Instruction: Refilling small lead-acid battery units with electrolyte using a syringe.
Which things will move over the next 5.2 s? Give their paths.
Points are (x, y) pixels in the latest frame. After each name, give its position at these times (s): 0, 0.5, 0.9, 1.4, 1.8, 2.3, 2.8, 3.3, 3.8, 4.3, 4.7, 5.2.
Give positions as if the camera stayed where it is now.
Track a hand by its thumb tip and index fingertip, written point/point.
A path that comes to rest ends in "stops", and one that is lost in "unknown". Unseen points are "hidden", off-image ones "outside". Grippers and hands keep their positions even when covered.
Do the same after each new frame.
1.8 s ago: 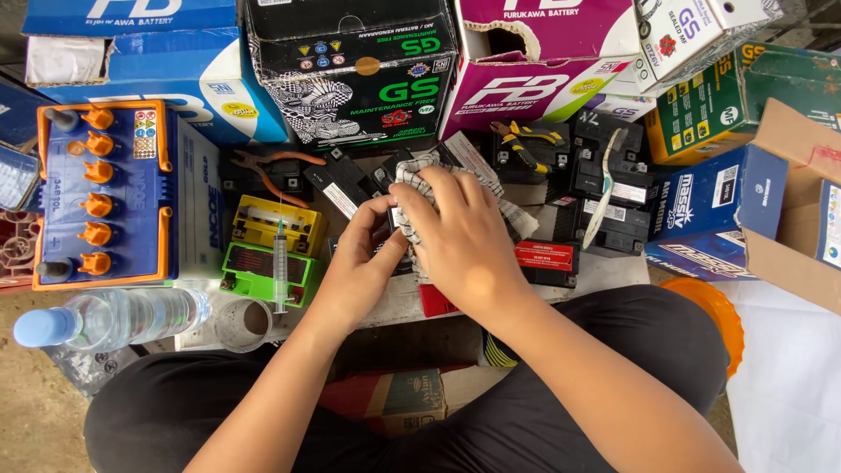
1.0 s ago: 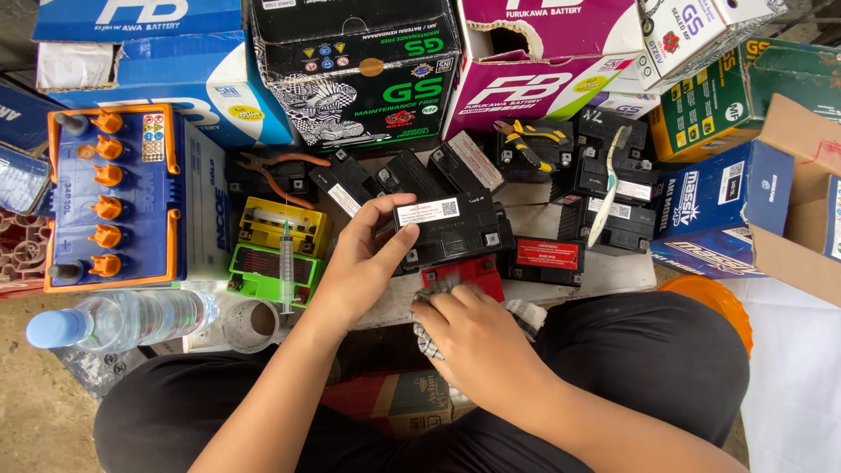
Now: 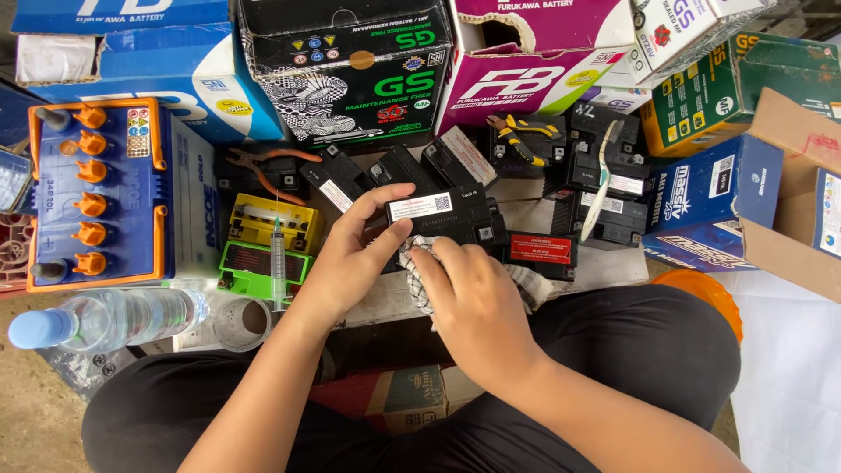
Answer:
small black GS battery: (444, 223) (443, 224) (445, 231) (431, 214) (440, 231) (425, 233) (420, 228) (420, 227) (428, 231) (429, 233) (412, 230) (420, 229)
white checkered cloth: (457, 277) (494, 299) (566, 192) (547, 203) (542, 207) (467, 228) (474, 223) (478, 217) (447, 223) (441, 225) (464, 212) (481, 217)
left hand: (404, 229)/(414, 190) (425, 260)/(435, 210) (433, 271)/(433, 213) (419, 232)/(404, 182) (423, 229)/(415, 194) (403, 212)/(402, 195) (392, 203)/(402, 193) (385, 201)/(402, 194) (369, 198)/(399, 195) (375, 200)/(404, 192) (386, 205)/(403, 193) (389, 205)/(405, 198)
right hand: (435, 291)/(415, 246) (482, 297)/(475, 258) (573, 168)/(590, 142) (547, 176)/(562, 150) (538, 183)/(553, 152) (449, 241)/(456, 187) (436, 227)/(440, 191) (447, 221)/(448, 192) (410, 246)/(407, 219) (402, 256)/(396, 232) (423, 236)/(422, 208) (440, 228)/(446, 202)

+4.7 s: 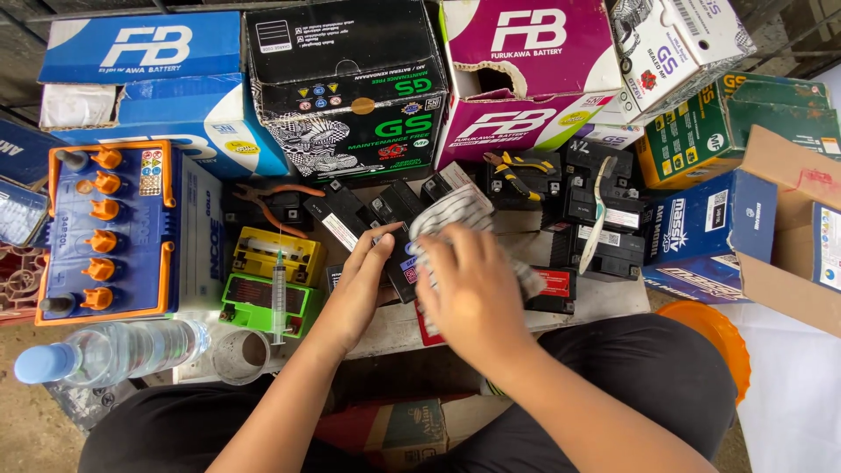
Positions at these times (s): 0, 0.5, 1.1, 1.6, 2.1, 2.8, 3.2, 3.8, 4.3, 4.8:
small black GS battery: (413, 259) (420, 258) (417, 258) (420, 258) (416, 258) (433, 258) (436, 259) (441, 258) (441, 257) (417, 257)
white checkered cloth: (463, 242) (479, 246) (467, 242) (470, 241) (470, 240) (443, 241) (447, 239) (445, 242) (452, 236) (468, 228)
right hand: (424, 265)/(422, 239) (439, 257)/(445, 232) (428, 265)/(429, 243) (433, 257)/(433, 235) (430, 257)/(431, 234) (409, 270)/(403, 243) (409, 266)/(406, 241) (404, 266)/(397, 241) (414, 262)/(407, 235) (430, 243)/(421, 219)

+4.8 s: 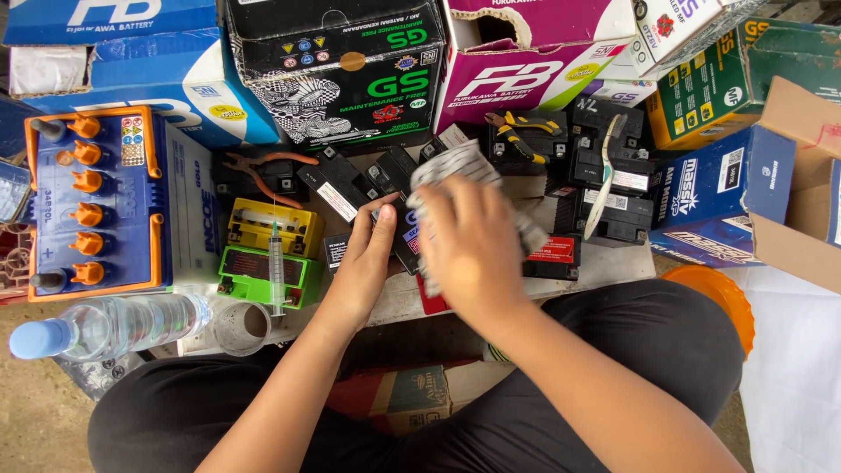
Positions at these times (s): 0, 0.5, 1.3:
small black GS battery: (414, 231) (432, 219) (418, 228)
white checkered cloth: (467, 200) (489, 208) (442, 203)
right hand: (427, 216)/(416, 190) (475, 181)/(473, 160) (411, 225)/(396, 196)

